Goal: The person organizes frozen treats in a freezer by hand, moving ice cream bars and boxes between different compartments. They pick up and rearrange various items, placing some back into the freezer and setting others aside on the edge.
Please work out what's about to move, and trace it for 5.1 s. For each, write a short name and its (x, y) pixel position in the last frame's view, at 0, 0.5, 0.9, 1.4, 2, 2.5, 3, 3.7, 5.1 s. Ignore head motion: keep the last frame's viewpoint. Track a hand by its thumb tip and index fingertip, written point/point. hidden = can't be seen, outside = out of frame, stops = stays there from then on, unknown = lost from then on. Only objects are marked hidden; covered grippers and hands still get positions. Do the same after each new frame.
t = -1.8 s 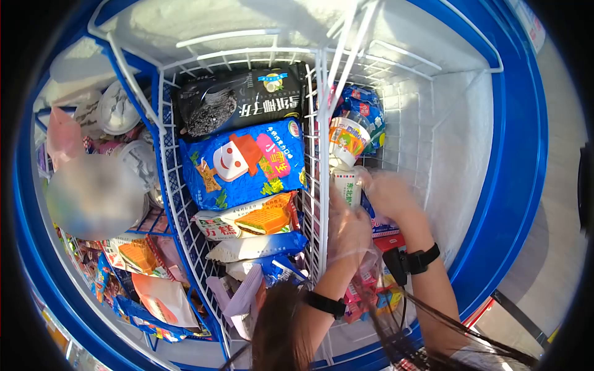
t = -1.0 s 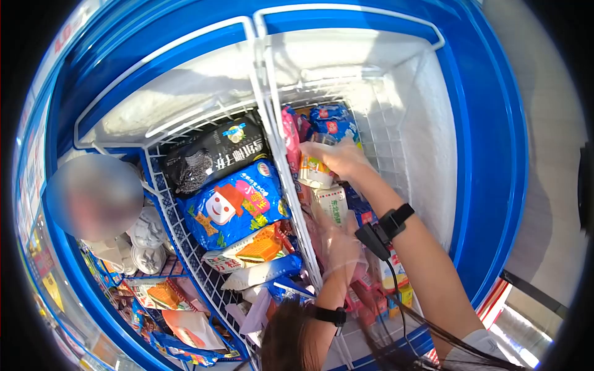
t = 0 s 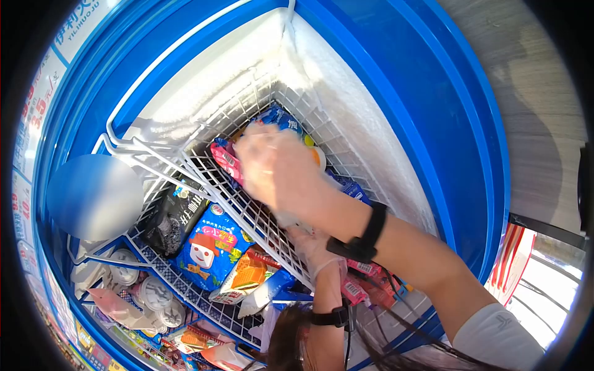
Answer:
clear ice cream cup with orange label: (314, 158) (314, 158) (314, 158) (314, 158) (314, 158) (294, 174) (295, 180) (303, 183) (297, 173)
long pink popsicle packet: (232, 166) (251, 177) (280, 220) (348, 271) stops
small blue and magenta ice pouch: (243, 155) (243, 155) (243, 155) (262, 183) (249, 169) (250, 174) stops
white ice cream boxes with green lettering: (294, 203) (287, 195) (304, 219) (304, 219) (304, 219) (284, 215) (278, 211) (272, 214) (284, 207)
left hand: (317, 214)/(294, 208) (317, 221)/(289, 214) (305, 237)/(281, 229) (293, 226)/(286, 215) (329, 243)/(327, 244) (323, 223)/(313, 224) (317, 217)/(306, 215) (302, 220)/(291, 212) (308, 218)/(302, 212)
right hand: (254, 161)/(250, 153) (233, 169)/(240, 159) (257, 212)/(251, 204) (288, 197)/(286, 193) (243, 163)/(247, 139) (292, 186)/(296, 143) (294, 186)/(302, 153) (310, 191)/(305, 164) (307, 178)/(298, 156)

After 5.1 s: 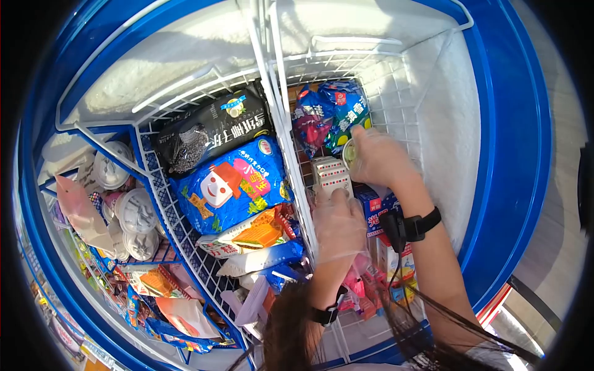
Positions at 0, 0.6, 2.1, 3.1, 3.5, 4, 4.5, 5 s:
clear ice cream cup with orange label: (355, 154) (316, 96) (309, 101) stops
white ice cream boxes with green lettering: (332, 179) (337, 178) (336, 194) stops
blue and white ice cream bag: (261, 260) (261, 260) (261, 260) (261, 260) (248, 262) (259, 274) (262, 280) (256, 266)
lilac and orange ice cream bar box: (255, 302) (255, 302) (255, 302) (255, 302) (255, 302) (280, 304) (292, 327) (282, 331)
left hand: (348, 200)/(344, 193) (359, 204)/(352, 208) (355, 235)/(347, 230) (359, 281)/(354, 269) (341, 336)/(333, 326) (272, 307)/(232, 306) (303, 340)/(280, 340) (305, 359)/(274, 354)
right hand: (359, 163)/(360, 139) (302, 92)/(326, 89) (312, 119)/(334, 79) (302, 293)/(300, 275) (294, 281)/(275, 267) (306, 274)/(275, 259) (291, 279)/(278, 256) (287, 291)/(285, 252)

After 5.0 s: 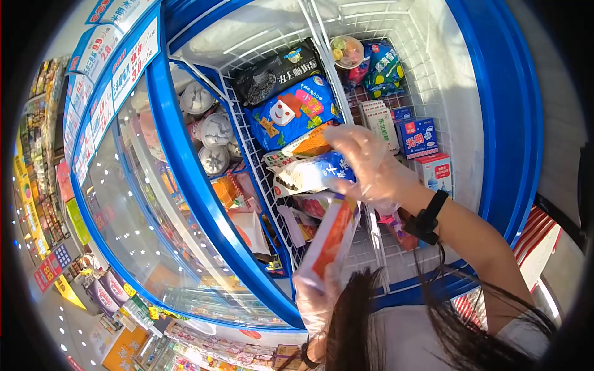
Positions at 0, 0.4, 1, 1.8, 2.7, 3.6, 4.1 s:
lilac and orange ice cream bar box: (327, 241) (318, 222) (334, 212) (334, 217) (321, 209) (325, 198) hidden
lilac and orange ice cream bar box: (296, 225) (296, 225) (296, 225) (296, 223) (324, 255) (289, 226) (307, 213)
left hand: (343, 268)/(315, 259) (341, 267)/(324, 260) (365, 257)/(360, 244) (316, 244)/(308, 237) (318, 292)/(318, 289) (329, 240)/(308, 228) (342, 233)/(324, 221)
right hand: (333, 181)/(330, 134) (339, 185)/(347, 166) (338, 223)/(329, 203) (330, 208)/(331, 203) (332, 207)/(326, 202) (312, 230)/(316, 225) (315, 212)/(314, 208)

